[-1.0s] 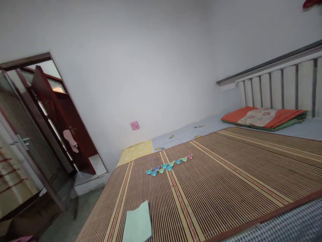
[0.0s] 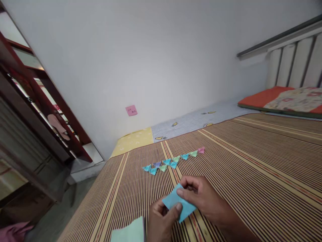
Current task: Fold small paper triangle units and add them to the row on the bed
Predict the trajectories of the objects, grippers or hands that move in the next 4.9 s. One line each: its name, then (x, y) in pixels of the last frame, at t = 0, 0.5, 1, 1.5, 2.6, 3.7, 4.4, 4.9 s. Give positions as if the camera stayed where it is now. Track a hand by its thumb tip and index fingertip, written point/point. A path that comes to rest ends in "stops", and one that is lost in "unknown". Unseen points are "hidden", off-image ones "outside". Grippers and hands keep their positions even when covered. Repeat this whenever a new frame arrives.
blue origami paper: (179, 203) (174, 202) (168, 197) (168, 197) (171, 200) stops
left hand: (180, 203)/(179, 204) (177, 203)/(176, 202) (173, 199)/(168, 197) (172, 197)/(166, 197) (177, 201)/(174, 202) (178, 201)/(174, 204) (177, 200)/(175, 201) (177, 200)/(174, 199)
right hand: (175, 191)/(180, 195) (175, 192)/(178, 199) (175, 188)/(172, 181) (180, 186)/(171, 184) (180, 191)/(172, 188) (182, 194)/(173, 184) (181, 195)/(175, 196) (182, 194)/(176, 189)

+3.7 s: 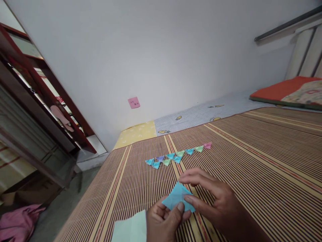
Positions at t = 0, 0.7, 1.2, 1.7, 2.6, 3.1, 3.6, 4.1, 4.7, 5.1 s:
blue origami paper: (178, 198) (178, 197) (178, 198) (178, 196) (179, 197) (180, 195) (178, 194) (174, 192) stops
left hand: (185, 200)/(180, 201) (185, 199)/(181, 198) (185, 199)/(180, 196) (184, 198)/(179, 194) (186, 200)/(181, 196) (185, 197)/(180, 194) (171, 194)/(170, 186) (174, 192)/(169, 189) (177, 192)/(170, 188) (176, 192)/(173, 191)
right hand: (190, 193)/(181, 182) (189, 194)/(183, 195) (190, 193)/(185, 188) (190, 195)/(183, 189) (187, 199)/(188, 202) (186, 199)/(184, 204) (193, 198)/(181, 203) (186, 198)/(176, 186) (180, 194)/(178, 195) (182, 192)/(184, 197)

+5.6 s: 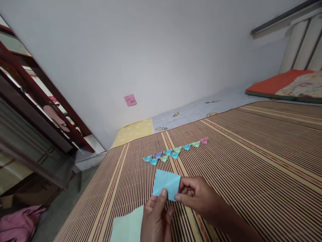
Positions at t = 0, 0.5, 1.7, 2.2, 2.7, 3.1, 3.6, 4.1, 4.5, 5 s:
blue origami paper: (167, 184) (167, 185) (181, 189) (183, 193) (184, 195) (179, 191) (178, 189) (178, 196) stops
left hand: (171, 188)/(165, 193) (164, 188)/(159, 186) (186, 197)/(179, 198) (186, 201)/(173, 188) (184, 205)/(176, 182) (182, 204)/(175, 180) (176, 191)/(169, 188) (174, 189)/(176, 199) (175, 192)/(174, 201) (173, 191)/(171, 200)
right hand: (176, 198)/(178, 200) (176, 199)/(178, 203) (181, 182)/(186, 189) (181, 186)/(187, 192) (181, 191)/(176, 179) (179, 188)/(176, 171) (179, 190)/(174, 171) (176, 191)/(182, 199) (177, 190)/(177, 187) (180, 176)/(183, 185)

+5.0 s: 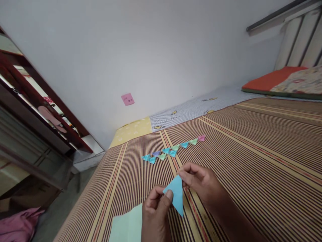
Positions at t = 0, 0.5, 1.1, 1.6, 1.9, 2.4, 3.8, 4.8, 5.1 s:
blue origami paper: (176, 194) (165, 187) (168, 188) (178, 189) (173, 187) (174, 189) (170, 193) (173, 189) (176, 189)
left hand: (170, 189)/(168, 198) (163, 186)/(158, 190) (163, 185)/(160, 188) (172, 185)/(170, 190) (167, 188)/(164, 186) (168, 186)/(167, 184) (163, 184)/(160, 183) (177, 186)/(175, 187) (180, 187)/(177, 188)
right hand: (176, 174)/(180, 182) (173, 205)/(181, 208) (176, 187)/(178, 192) (185, 165)/(184, 173) (176, 186)/(174, 184) (177, 186)/(175, 186) (179, 193)/(161, 193) (175, 178)/(175, 184) (176, 179)/(175, 185)

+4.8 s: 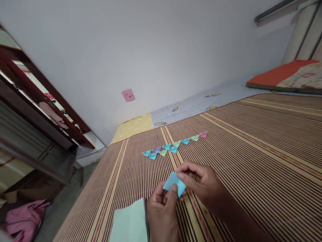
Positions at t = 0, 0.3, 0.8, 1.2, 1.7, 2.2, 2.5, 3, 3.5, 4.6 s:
blue origami paper: (175, 184) (177, 185) (174, 186) (175, 184) (176, 185) (173, 185) (171, 185) (182, 188) (180, 185) (172, 179)
left hand: (178, 182)/(176, 183) (182, 182)/(178, 184) (167, 178)/(172, 178) (171, 180)/(174, 181) (172, 180)/(175, 183) (176, 180)/(175, 182) (177, 181)/(174, 182) (181, 181)/(184, 183) (190, 185)/(189, 186) (178, 181)/(179, 184)
right hand: (177, 174)/(176, 179) (178, 175)/(176, 181) (177, 177)/(171, 184) (178, 176)/(172, 184) (178, 176)/(172, 183) (177, 178)/(173, 184) (176, 178)/(172, 182) (180, 172)/(182, 181) (178, 171)/(180, 178) (179, 176)/(183, 184)

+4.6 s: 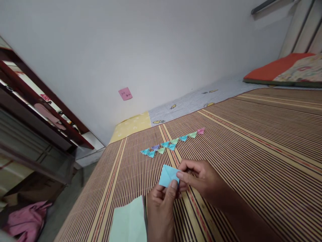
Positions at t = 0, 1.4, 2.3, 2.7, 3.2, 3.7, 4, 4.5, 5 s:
blue origami paper: (169, 177) (181, 184) (165, 177) (167, 181) (167, 180) (168, 182) (170, 184) stops
left hand: (175, 178)/(176, 181) (175, 183)/(173, 178) (162, 183)/(161, 177) (164, 182)/(165, 181) (162, 179)/(160, 179) (164, 177)/(158, 182) (167, 177)/(162, 176) (166, 179)/(163, 183) (166, 180)/(163, 185)
right hand: (175, 173)/(180, 181) (174, 169)/(175, 176) (174, 181)/(169, 176) (174, 178)/(170, 178) (172, 175)/(175, 181) (173, 174)/(176, 179) (174, 176)/(177, 181) (174, 175)/(175, 179) (174, 177)/(176, 182)

